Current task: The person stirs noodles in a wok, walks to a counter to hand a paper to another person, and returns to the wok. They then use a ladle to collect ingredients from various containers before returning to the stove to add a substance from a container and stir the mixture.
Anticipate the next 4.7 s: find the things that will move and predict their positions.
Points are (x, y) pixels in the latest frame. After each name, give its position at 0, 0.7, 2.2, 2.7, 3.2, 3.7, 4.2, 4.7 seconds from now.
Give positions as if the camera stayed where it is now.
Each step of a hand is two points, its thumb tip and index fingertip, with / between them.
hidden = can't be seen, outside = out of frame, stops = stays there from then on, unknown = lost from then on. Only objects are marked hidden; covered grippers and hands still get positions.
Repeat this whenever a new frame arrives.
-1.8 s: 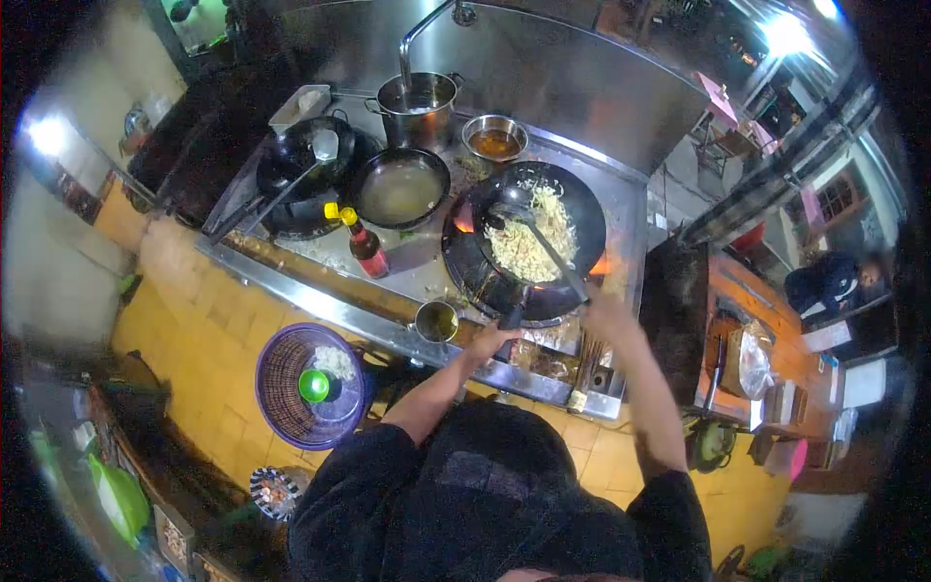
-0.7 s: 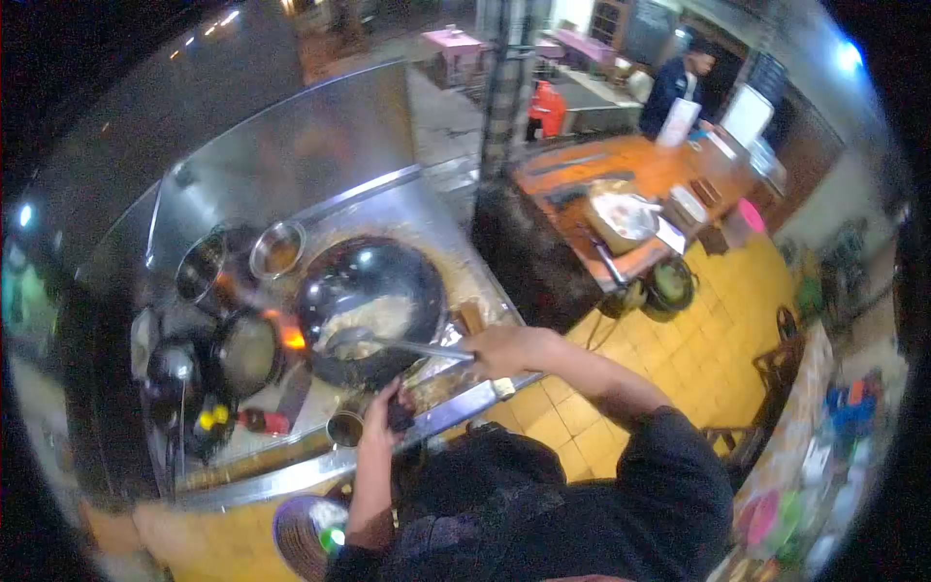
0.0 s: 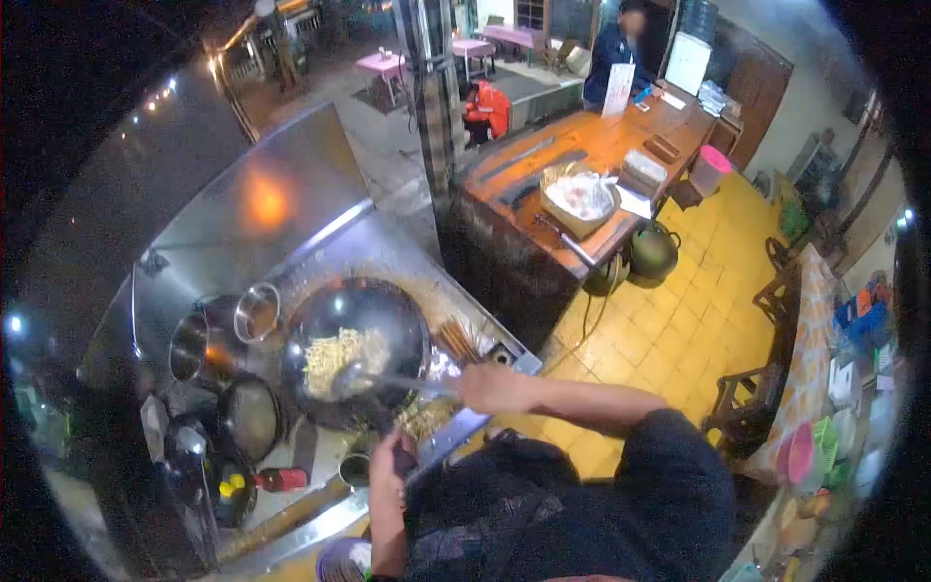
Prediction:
black wok: (356, 349) (351, 352) (330, 325) stops
long metal ladle: (400, 383) (385, 360) hidden hidden hidden hidden (526, 341) (412, 343)
white paper pad: (634, 202) (634, 202) (656, 210) (721, 187) (669, 136) (670, 130) (728, 140) hidden
left hand: (399, 431)/(404, 441) (409, 444)/(412, 450) (568, 297)/(554, 300) (607, 245)/(597, 248) (646, 250)/(639, 256) (648, 298)/(640, 303) (633, 409)/(627, 416) (618, 522)/(616, 520)
right hand: (466, 403)/(452, 382) (438, 391)/(442, 392) (664, 222)/(661, 221) (734, 192)/(731, 194) (675, 140)/(674, 140) (679, 133)/(677, 134) (584, 282)/(565, 287) (428, 363)/(428, 367)

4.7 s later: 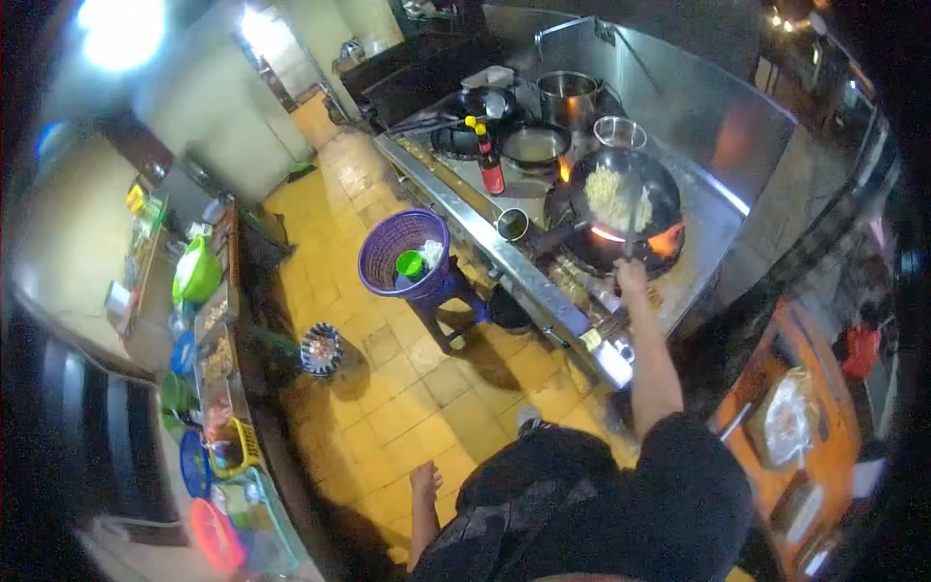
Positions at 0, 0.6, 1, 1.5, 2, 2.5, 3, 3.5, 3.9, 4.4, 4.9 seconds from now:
black wok: (624, 194) (618, 197) (599, 204) (602, 193) (616, 212) (625, 204) (629, 207) (629, 207) (629, 207) hidden hidden
long metal ladle: (631, 226) (592, 183) (558, 145) (555, 159) (598, 170) (619, 203) (574, 191) (551, 203) (495, 435) outside outside
left hand: (429, 462)/(432, 464) (542, 255)/(535, 262) (576, 220)/(570, 222) (557, 233)/(551, 238) (562, 252)/(560, 256) (562, 250)/(561, 255) (509, 273)/(512, 281) (507, 297)/(502, 308) (467, 435)/(459, 432) (370, 551)/(374, 546) outside
right hand: (618, 260)/(615, 263) (620, 263)/(626, 260) (598, 239)/(608, 225) (584, 261)/(599, 248) (605, 279)/(621, 261) (595, 276)/(612, 276) (578, 264)/(568, 267) (532, 281)/(540, 288) (432, 419)/(461, 450) (311, 564)/(315, 567) outside

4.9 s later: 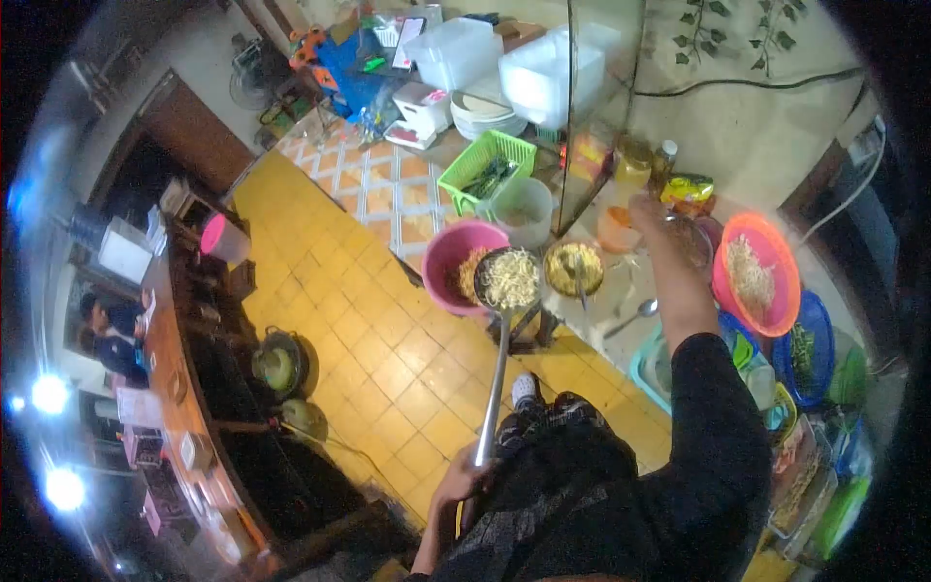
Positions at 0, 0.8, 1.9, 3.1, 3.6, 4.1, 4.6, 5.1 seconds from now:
long metal ladle: (499, 367) (535, 310) (547, 302) (542, 303) (569, 304) (604, 337) (647, 362) (701, 416)
left hand: (495, 463)/(493, 455) (506, 390)/(512, 378) (523, 367)/(526, 354) (516, 372)/(522, 364) (518, 373)/(518, 369) (574, 414)/(569, 410) (627, 441)/(619, 438) (648, 484)/(653, 473)
right hand: (634, 195)/(633, 197) (640, 221)/(641, 223) (634, 223)/(631, 221) (643, 224)/(641, 214) (689, 378)/(687, 370) (700, 372)/(697, 363) (744, 388)/(759, 370) (751, 449)/(763, 453)

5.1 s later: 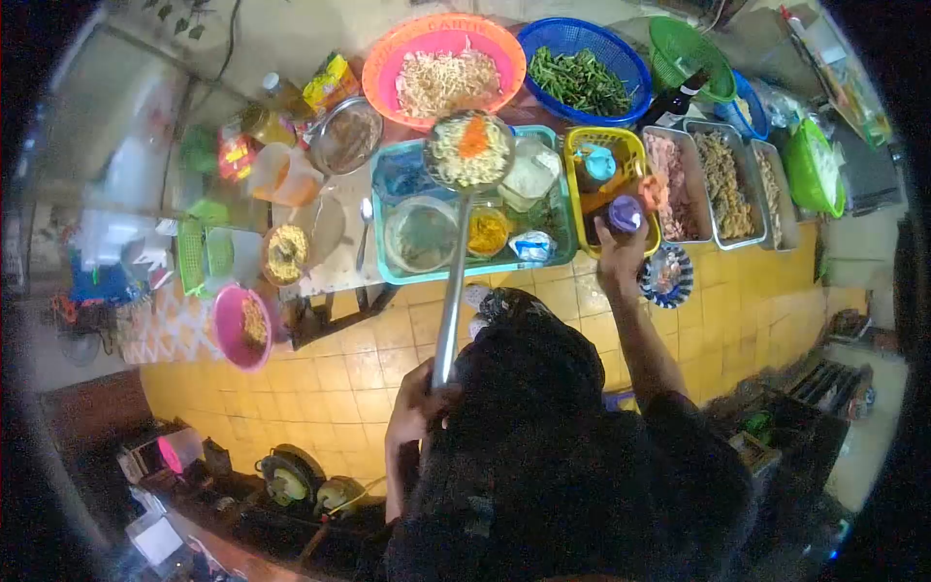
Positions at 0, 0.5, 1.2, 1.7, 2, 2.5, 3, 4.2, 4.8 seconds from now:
long metal ladle: (455, 274) (508, 329) (537, 294) (609, 178) (610, 183) (601, 199) (598, 222) (608, 220) (634, 166)
dark glass bottle with white label: (673, 102) (673, 102) (673, 102) (674, 103) (671, 95) (653, 85) (663, 83) (661, 86) (656, 86)
left hand: (454, 388)/(451, 372) (500, 429)/(499, 409) (523, 398)/(520, 387) (628, 283)/(609, 276) (626, 278)/(612, 261) (620, 307)/(611, 289) (615, 324)/(604, 300) (621, 313)/(609, 293) (659, 270)/(650, 259)
right hand: (603, 219)/(628, 208) (600, 203)/(577, 166) (604, 233)/(624, 197) (676, 113)/(694, 96) (662, 111)/(679, 90) (671, 106)/(655, 68) (678, 98)/(651, 66) (688, 96)/(661, 67) (665, 106)/(667, 74)

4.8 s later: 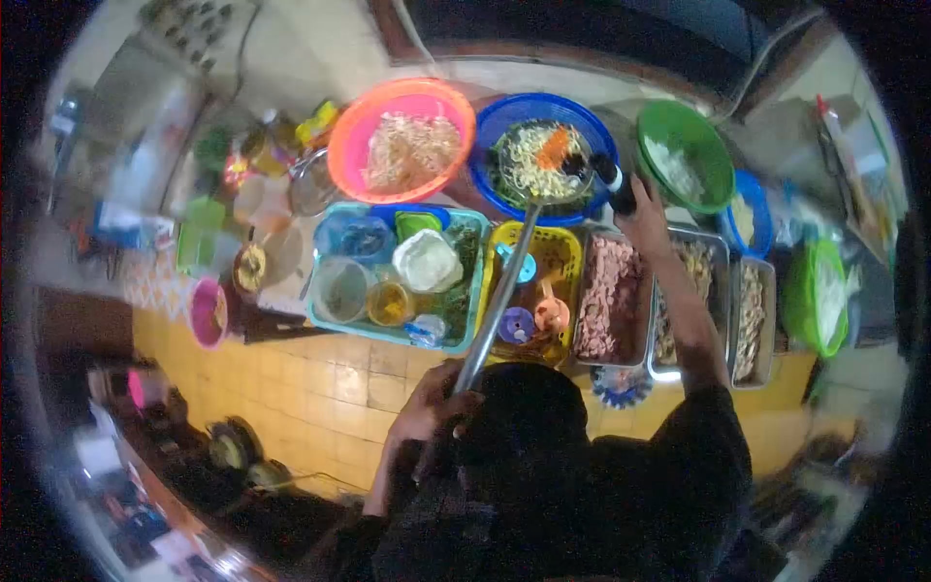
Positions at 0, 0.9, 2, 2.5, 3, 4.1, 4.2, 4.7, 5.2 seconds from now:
long metal ladle: (503, 291) (553, 340) (622, 397) (620, 389) (618, 396) (626, 383) stops
dark glass bottle with white label: (617, 186) (649, 206) stops
left hand: (481, 404)/(486, 389) (533, 455)/(525, 446) (594, 473)/(595, 451) (589, 462)/(593, 444) (584, 462)/(591, 442) (598, 449)/(592, 438) (595, 447)/(591, 437) (592, 444)/(588, 437) (599, 447)/(592, 442)
right hand: (620, 212)/(631, 174) (696, 328)/(694, 328) (697, 346)/(695, 346) (663, 352)/(664, 352) (691, 347)/(689, 344) (672, 346)/(677, 350) (675, 348)/(679, 345) (678, 325)/(681, 322) (692, 328)/(691, 326)

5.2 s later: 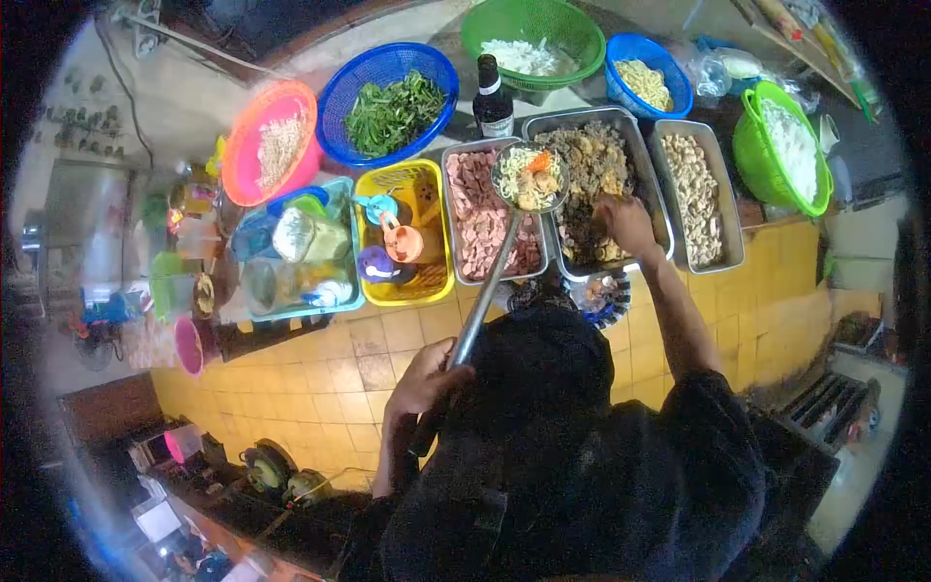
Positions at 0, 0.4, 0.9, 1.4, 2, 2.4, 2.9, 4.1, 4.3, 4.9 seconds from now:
long metal ladle: (489, 288) (488, 289) (498, 296) (481, 289) (467, 289) (477, 289) (482, 291) (460, 282) (461, 282) (472, 279)
left hand: (473, 369)/(470, 365) (472, 372)/(470, 363) (477, 372)/(473, 364) (465, 375)/(469, 361) (454, 371)/(460, 355) (465, 375)/(471, 357) (470, 371)/(468, 363) (454, 379)/(452, 366) (450, 379)/(451, 363) (460, 371)/(458, 355)
right hand: (612, 214)/(609, 212) (610, 215)/(602, 211) (597, 197)/(599, 179) (601, 230)/(593, 212) (580, 210)/(577, 195) (590, 206)/(582, 189) (587, 189)/(578, 184) (558, 167)/(555, 156) (543, 151)/(543, 145) (519, 186)/(515, 168)

